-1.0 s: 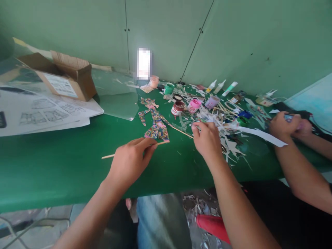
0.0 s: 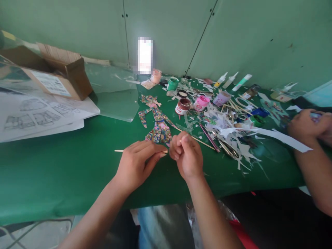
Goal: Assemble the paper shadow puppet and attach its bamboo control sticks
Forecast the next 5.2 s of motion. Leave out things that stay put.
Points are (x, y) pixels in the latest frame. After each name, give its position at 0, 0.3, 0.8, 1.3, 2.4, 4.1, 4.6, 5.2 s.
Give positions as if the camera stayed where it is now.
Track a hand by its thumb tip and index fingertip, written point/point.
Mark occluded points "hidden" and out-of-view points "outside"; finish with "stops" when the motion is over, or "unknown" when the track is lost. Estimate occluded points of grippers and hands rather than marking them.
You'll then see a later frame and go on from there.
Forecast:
thin bamboo stick: (141, 151) (143, 151) (138, 152) (133, 159) (121, 161) (127, 163) stops
left hand: (164, 152)/(166, 153) (165, 153)/(167, 153) (165, 154)/(166, 154) (158, 155)/(157, 154) (151, 158)/(145, 157) (154, 158)/(149, 167) stops
right hand: (184, 135)/(180, 149) (179, 134)/(179, 133) (186, 135)/(191, 127) unknown

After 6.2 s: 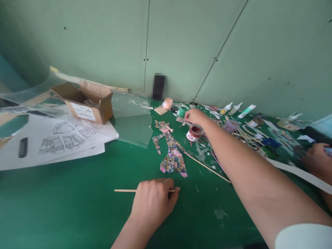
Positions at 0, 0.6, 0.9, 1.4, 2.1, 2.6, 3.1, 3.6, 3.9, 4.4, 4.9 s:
left hand: (172, 187)/(167, 196) (172, 187)/(167, 195) (172, 187)/(166, 197) (172, 187)/(166, 196) (171, 188)/(167, 196) (172, 188)/(167, 196) (172, 187)/(167, 197) (173, 188)/(167, 197) (173, 187)/(168, 196) (176, 187)/(171, 184) (176, 193)/(179, 183)
right hand: (186, 120)/(185, 121) (185, 122)/(184, 123) (184, 123)/(182, 121) (184, 122)/(183, 123) (183, 122)/(182, 123) (183, 124)/(184, 126) (183, 124)/(183, 125) (184, 122)/(187, 124) (188, 119)/(186, 118) (187, 131)/(186, 126) (180, 195)/(181, 180)

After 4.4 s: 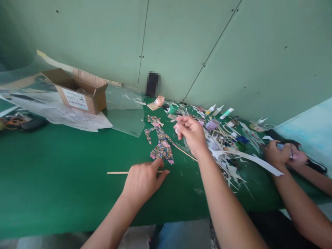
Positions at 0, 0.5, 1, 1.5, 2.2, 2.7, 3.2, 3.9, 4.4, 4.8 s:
thin bamboo stick: (136, 172) (141, 174) (140, 170) (138, 172) (155, 243) hidden hidden (171, 238) (136, 183) (139, 176)
pink craft knife: (204, 157) (204, 157) (204, 157) (204, 157) (204, 157) (204, 157) (204, 157) (204, 157) (206, 157) (185, 167)
left hand: (163, 171)/(159, 169) (163, 174)/(166, 167) (162, 170)/(161, 168) (160, 169)/(158, 170) (188, 234)/(183, 223) unknown
right hand: (175, 123)/(175, 120) (166, 172)/(168, 163) (167, 175)/(167, 163) (167, 177)/(163, 173) (219, 236)/(204, 229) unknown

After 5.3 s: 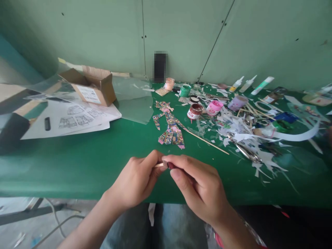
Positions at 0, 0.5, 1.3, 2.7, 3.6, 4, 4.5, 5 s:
thin bamboo stick: (144, 167) (144, 172) (147, 173) (160, 171) (160, 171) (160, 171) (162, 168) (156, 167)
pink craft knife: (177, 169) (171, 182) (179, 183) (193, 184) (193, 184) (194, 184) (195, 182) (224, 141)
left hand: (164, 164)/(161, 170) (161, 174)/(159, 179) (168, 176)/(166, 179) (180, 175)/(174, 179) (181, 178)/(175, 181) (181, 177)/(177, 180) (183, 177)/(179, 178) (183, 170)/(175, 171)
right hand: (173, 170)/(161, 161) (168, 184)/(153, 166) (173, 182)/(157, 176) (184, 183)/(183, 191) (184, 184)/(184, 194) (185, 184)/(184, 193) (184, 179)/(183, 189) (215, 135)/(216, 138)

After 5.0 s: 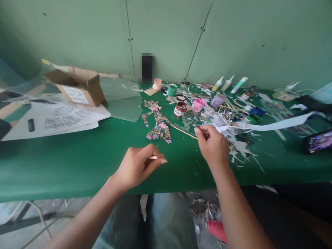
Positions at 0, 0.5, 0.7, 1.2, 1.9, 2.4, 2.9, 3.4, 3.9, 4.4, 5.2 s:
thin bamboo stick: (141, 158) (134, 146) (132, 147) (130, 148) (131, 146) (136, 147) (135, 147) (133, 152) hidden hidden hidden
left hand: (165, 159)/(159, 161) (158, 146)/(156, 143) (155, 146)/(152, 147) (151, 147)/(150, 146) (154, 148)/(156, 146) (155, 151)/(158, 146) (155, 149)/(157, 144) (156, 153)/(158, 149) unknown
right hand: (195, 129)/(197, 131) (160, 140)/(160, 145) (152, 145)/(154, 150) (149, 154)/(154, 152) (158, 150)/(162, 152) (158, 154)/(161, 153) (160, 151)/(160, 152) (159, 154)/(160, 155) unknown

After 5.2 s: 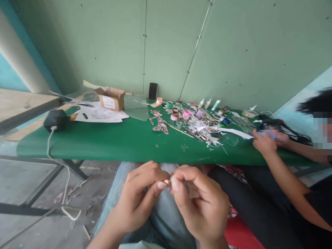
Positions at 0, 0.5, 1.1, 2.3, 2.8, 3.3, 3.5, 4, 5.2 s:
thin bamboo stick: (154, 178) (154, 179) (148, 174) (148, 162) (146, 134) stops
left hand: (167, 183)/(168, 193) (168, 185)/(170, 192) (167, 181)/(172, 182) (163, 163)/(171, 160) (157, 134)/(160, 133) stops
right hand: (173, 178)/(172, 186) (175, 179)/(174, 189) (176, 176)/(173, 184) (175, 160)/(172, 166) (163, 131)/(163, 136) stops

